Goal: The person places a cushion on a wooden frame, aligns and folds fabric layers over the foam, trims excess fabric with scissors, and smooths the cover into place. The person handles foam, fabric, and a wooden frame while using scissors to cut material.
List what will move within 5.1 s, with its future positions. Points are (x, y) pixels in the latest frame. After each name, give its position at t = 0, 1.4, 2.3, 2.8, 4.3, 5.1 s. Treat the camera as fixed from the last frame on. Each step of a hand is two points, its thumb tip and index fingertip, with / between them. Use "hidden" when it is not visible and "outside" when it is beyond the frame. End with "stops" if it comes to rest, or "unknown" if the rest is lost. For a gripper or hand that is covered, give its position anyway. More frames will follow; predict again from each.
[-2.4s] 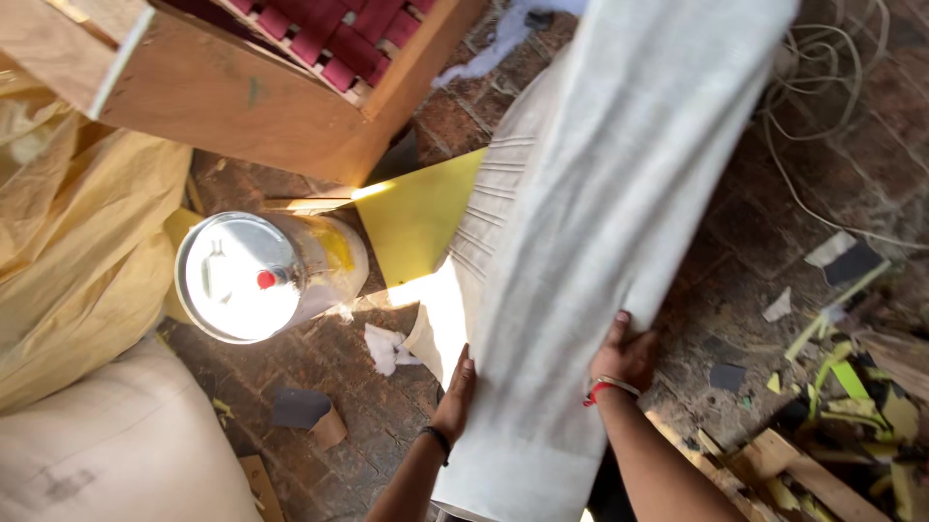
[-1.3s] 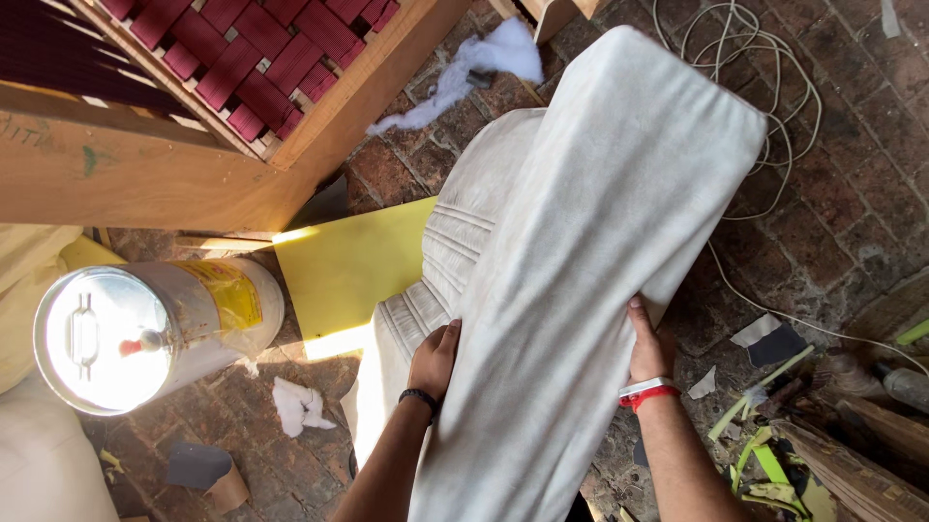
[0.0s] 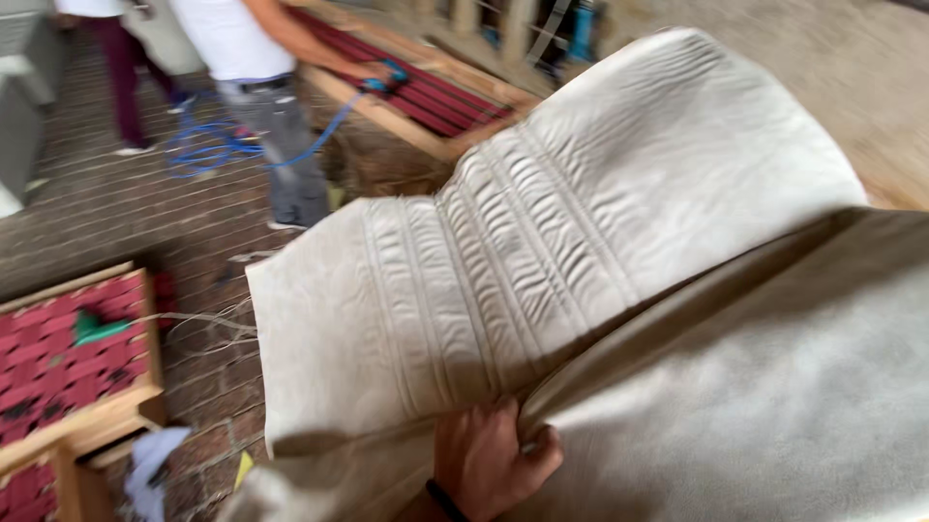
grey cushion cover with yellow foam backing and blue fabric flap: (566, 326) (823, 475) (845, 373) (795, 378) (810, 514) (772, 497)
left hand: (550, 427)/(510, 426) (694, 252)/(698, 198) (703, 116)/(692, 129) (566, 266)/(566, 271) (498, 281)/(495, 279) (779, 416)/(760, 395)
right hand: (635, 381)/(605, 377) outside (809, 489)/(902, 510) outside outside outside/(882, 513)

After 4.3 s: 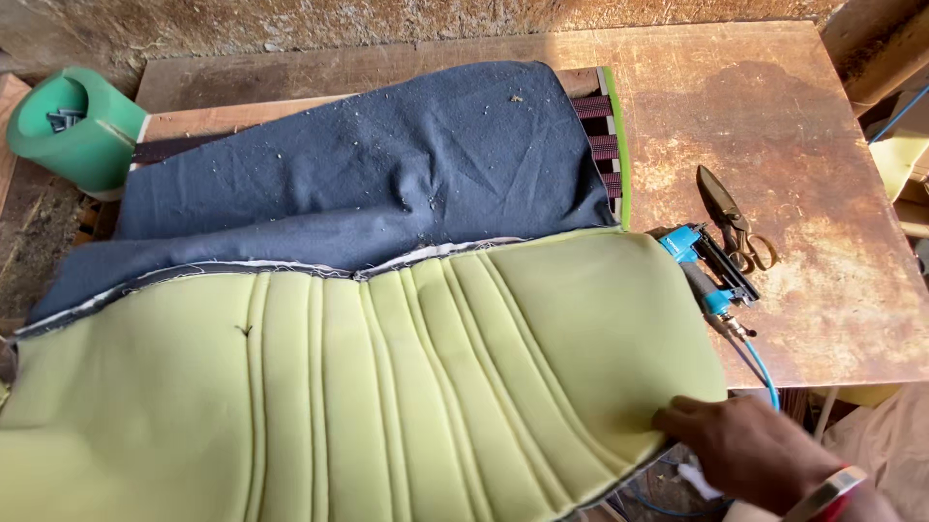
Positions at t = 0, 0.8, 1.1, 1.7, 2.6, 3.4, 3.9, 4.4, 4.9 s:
grey cushion cover with yellow foam backing and blue fabric flap: (385, 319) (392, 304) (375, 272) (374, 295) (351, 296) (328, 291) (321, 290) (258, 310) (232, 370)
left hand: (65, 408)/(79, 392) (345, 267)/(330, 260) (345, 207)/(339, 214) (471, 289)/(480, 263) (263, 346)/(234, 316) (92, 211)/(88, 224) (150, 273)/(160, 244) (212, 266)/(219, 260) (176, 279)/(187, 270)
right hand: (704, 440)/(651, 417) (455, 249)/(456, 233) (457, 222)/(473, 211) (536, 164)/(568, 122) (552, 187)/(554, 179) (286, 183)/(283, 132) (264, 197)/(265, 179) (197, 65)/(210, 62) (212, 284)/(238, 267)

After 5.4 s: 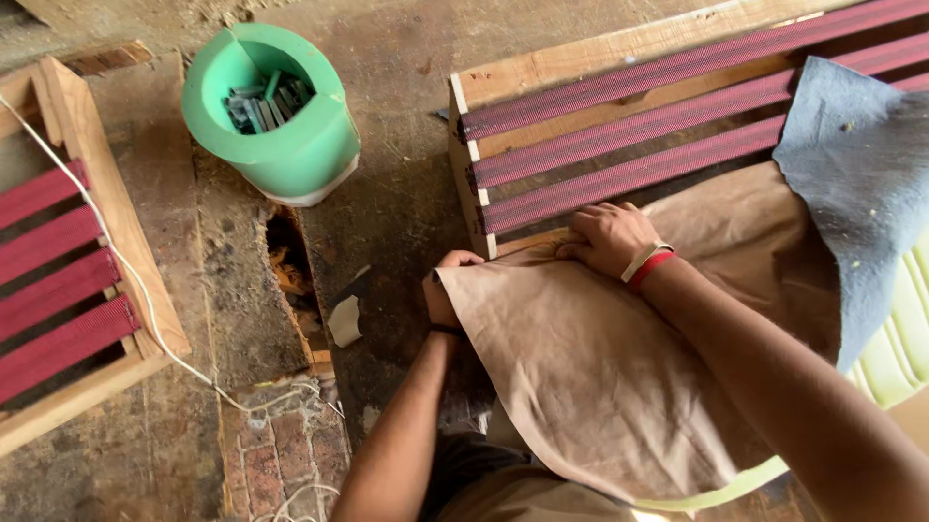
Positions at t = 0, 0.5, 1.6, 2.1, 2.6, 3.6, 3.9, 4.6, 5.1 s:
grey cushion cover with yellow foam backing and blue fabric flap: (711, 326) (723, 334) (709, 265) (724, 239) (708, 239) (707, 247) (684, 256) (680, 260) (694, 250)
left hand: (480, 265)/(481, 256) (464, 290)/(473, 272) (659, 323)/(668, 318) (743, 294)/(707, 237) (836, 200)/(790, 178) (762, 195)/(705, 178) (715, 204)/(679, 193) (660, 218)/(626, 199) (673, 230)/(646, 218)
right hand: (561, 249)/(580, 233) (642, 252)/(647, 240) (788, 77)/(791, 69) (826, 151)/(815, 146) (879, 140)/(853, 136) (798, 195)/(751, 193) (745, 198)/(706, 182) (682, 224)/(649, 200) (668, 218)/(639, 198)

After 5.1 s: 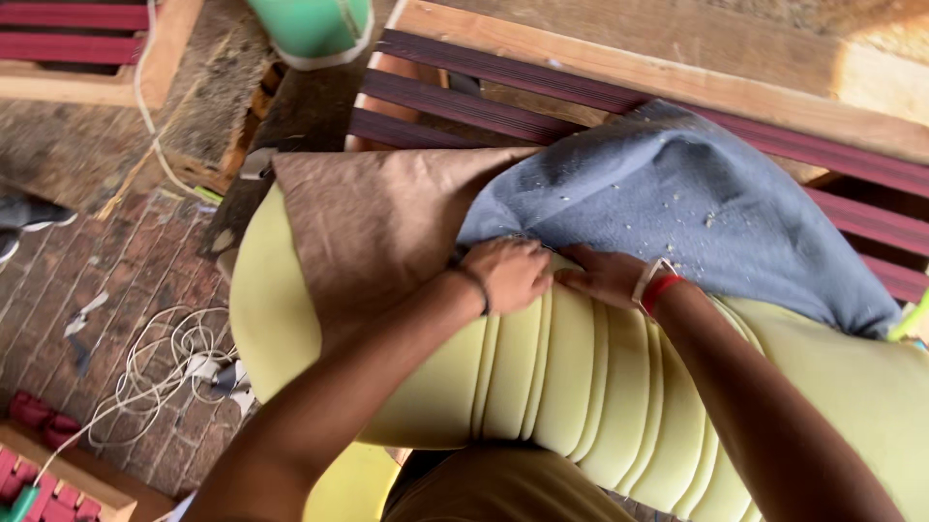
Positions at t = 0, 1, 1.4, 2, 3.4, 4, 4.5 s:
grey cushion cover with yellow foam backing and blue fabric flap: (566, 319) (521, 242) (531, 345) (519, 365) (474, 323) (560, 340) (530, 333)
left hand: (545, 280)/(542, 262) (316, 65)/(355, 53) (310, 255)/(336, 272) (299, 353)/(310, 350) (418, 142)/(425, 119) (382, 114)/(382, 124) (380, 193)/(385, 202)
right hand: (560, 274)/(564, 249) (388, 306)/(404, 268) (545, 361)/(570, 344) (444, 410)/(469, 392) (379, 323)/(441, 280) (570, 314)/(581, 306) (478, 430)/(493, 421)

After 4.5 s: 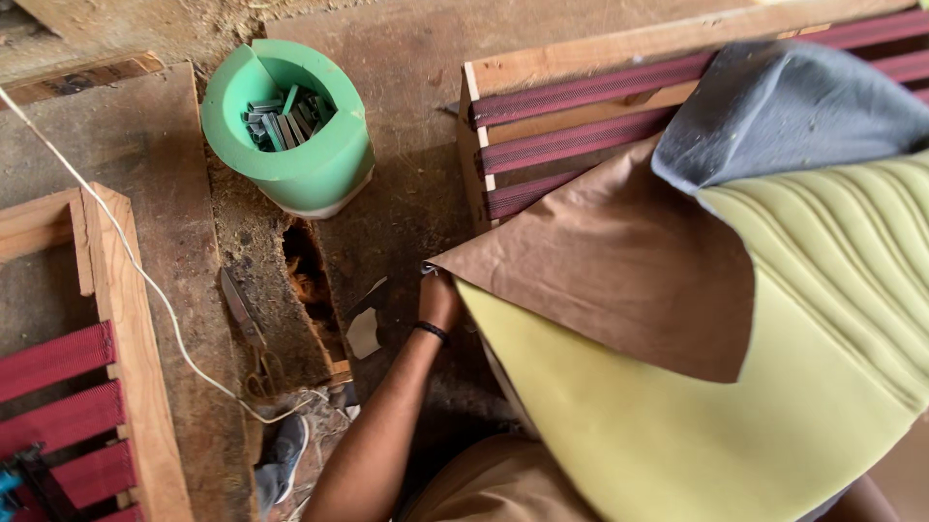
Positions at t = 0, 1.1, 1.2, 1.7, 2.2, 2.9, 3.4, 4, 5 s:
grey cushion cover with yellow foam backing and blue fabric flap: (726, 283) (720, 309) (722, 297) (698, 258) (685, 259) (667, 262) (726, 238) (728, 238) (647, 245)
left hand: (452, 267)/(455, 272) (439, 251)/(439, 252) (418, 231)/(423, 235) (379, 214)/(370, 214) (373, 280)/(373, 280) (739, 204)/(703, 185) (780, 215)/(764, 198) (781, 197)/(765, 179) (591, 221)/(551, 217)
right hand: (754, 383)/(749, 367) (808, 412)/(804, 392) (769, 432)/(748, 408) (718, 225)/(702, 199) (690, 233)/(667, 218) (757, 201)/(725, 182) (836, 192)/(805, 182) (851, 179)/(837, 189) (673, 241)/(621, 204)

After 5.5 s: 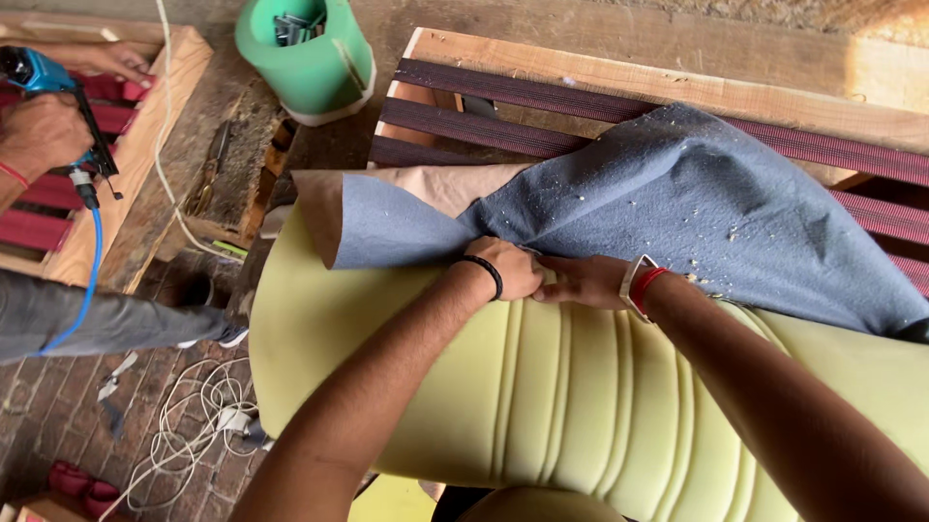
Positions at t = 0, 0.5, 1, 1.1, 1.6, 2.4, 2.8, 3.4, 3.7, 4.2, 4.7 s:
grey cushion cover with yellow foam backing and blue fabric flap: (573, 319) (570, 287) (528, 285) (517, 283) (540, 285) (492, 269) (443, 247) (510, 287) (524, 296) (562, 341) (551, 336)
left hand: (539, 276)/(527, 274) (415, 259)/(411, 229) (346, 211)/(333, 171) (376, 205)/(358, 169) (409, 206)/(396, 212) (368, 250)/(387, 239) (324, 311)/(335, 331) (391, 208)/(400, 212) (404, 194)/(400, 175) (398, 223)/(384, 191) (394, 240)/(386, 207)
right hand: (534, 295)/(533, 254) (534, 268)/(539, 246) (483, 119)/(477, 104) (516, 85)/(510, 64) (439, 272)/(457, 241) (442, 181)/(447, 177) (470, 114)/(464, 116) (416, 180)/(424, 180) (462, 227)/(481, 218) (558, 300)/(590, 297) (552, 285)/(569, 282)

